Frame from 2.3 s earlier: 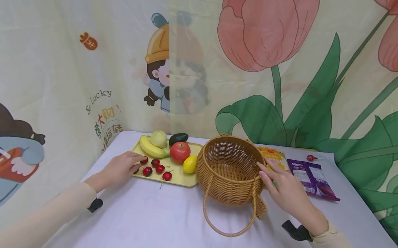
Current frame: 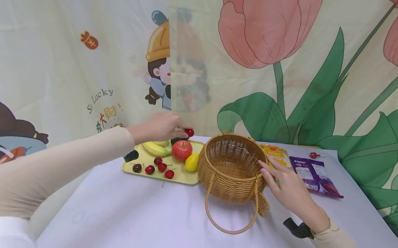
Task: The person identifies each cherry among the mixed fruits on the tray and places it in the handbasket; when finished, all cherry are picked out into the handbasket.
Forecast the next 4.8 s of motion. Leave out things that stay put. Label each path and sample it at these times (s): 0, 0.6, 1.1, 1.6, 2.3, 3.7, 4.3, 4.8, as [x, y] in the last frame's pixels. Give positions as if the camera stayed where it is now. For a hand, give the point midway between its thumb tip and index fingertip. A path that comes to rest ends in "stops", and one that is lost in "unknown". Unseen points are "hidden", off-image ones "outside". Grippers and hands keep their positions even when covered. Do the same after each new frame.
red cherry: [190, 132] [234, 144] [244, 157] [245, 165] hidden [239, 170] stops
left hand: [189, 134] [234, 146] [245, 160] [246, 168] [245, 170] [200, 141] [138, 165] [135, 171]

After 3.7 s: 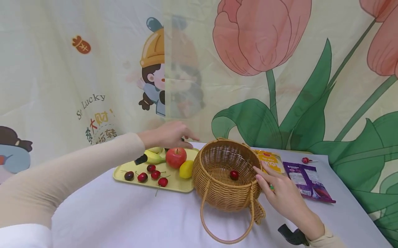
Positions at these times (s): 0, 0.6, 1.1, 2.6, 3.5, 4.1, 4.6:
dark purple cherry: [129, 176] [129, 176] [130, 176] [131, 148] [208, 139] [231, 150] [240, 160]
left hand: [195, 147] [130, 172] [127, 178] [131, 152] [208, 142] [231, 153] [241, 161]

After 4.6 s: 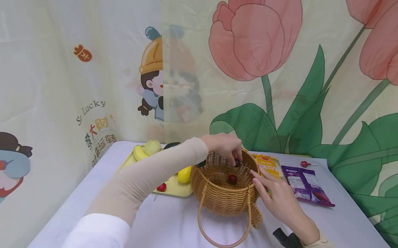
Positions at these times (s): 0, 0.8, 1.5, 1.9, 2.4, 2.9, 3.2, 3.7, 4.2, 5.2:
dark purple cherry: [237, 163] [239, 173] hidden hidden hidden hidden hidden hidden hidden hidden
left hand: [238, 164] [240, 176] [239, 177] [242, 171] [240, 155] [182, 161] [147, 175] [137, 184] [143, 184] [139, 179]

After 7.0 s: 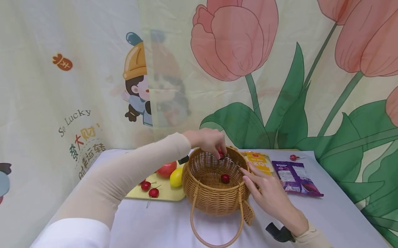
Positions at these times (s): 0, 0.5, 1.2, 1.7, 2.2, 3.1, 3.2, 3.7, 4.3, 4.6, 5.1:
red cherry: [221, 154] [228, 161] [226, 170] [222, 179] [218, 187] stops
left hand: [223, 158] [229, 164] [228, 175] [228, 175] [229, 175] [236, 158] [233, 152] [179, 156] [139, 179] stops

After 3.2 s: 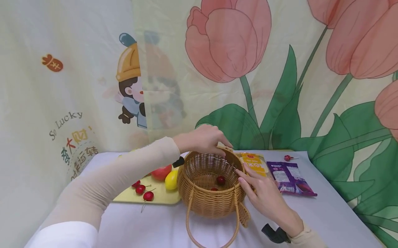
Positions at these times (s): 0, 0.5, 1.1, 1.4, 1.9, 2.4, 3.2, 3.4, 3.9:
red cherry: [136, 184] [136, 184] [136, 184] [136, 184] [137, 182] [138, 182] [137, 180] [133, 176] [141, 160]
left hand: [228, 153] [174, 158] [134, 183] [133, 184] [136, 184] [138, 185] [137, 184] [133, 180] [141, 163]

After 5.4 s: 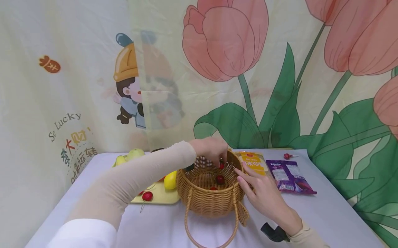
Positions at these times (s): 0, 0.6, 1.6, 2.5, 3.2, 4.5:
red cherry: [221, 165] [223, 174] [205, 187] stops
left hand: [221, 167] [223, 177] [224, 175] [232, 172] [198, 155] [141, 194]

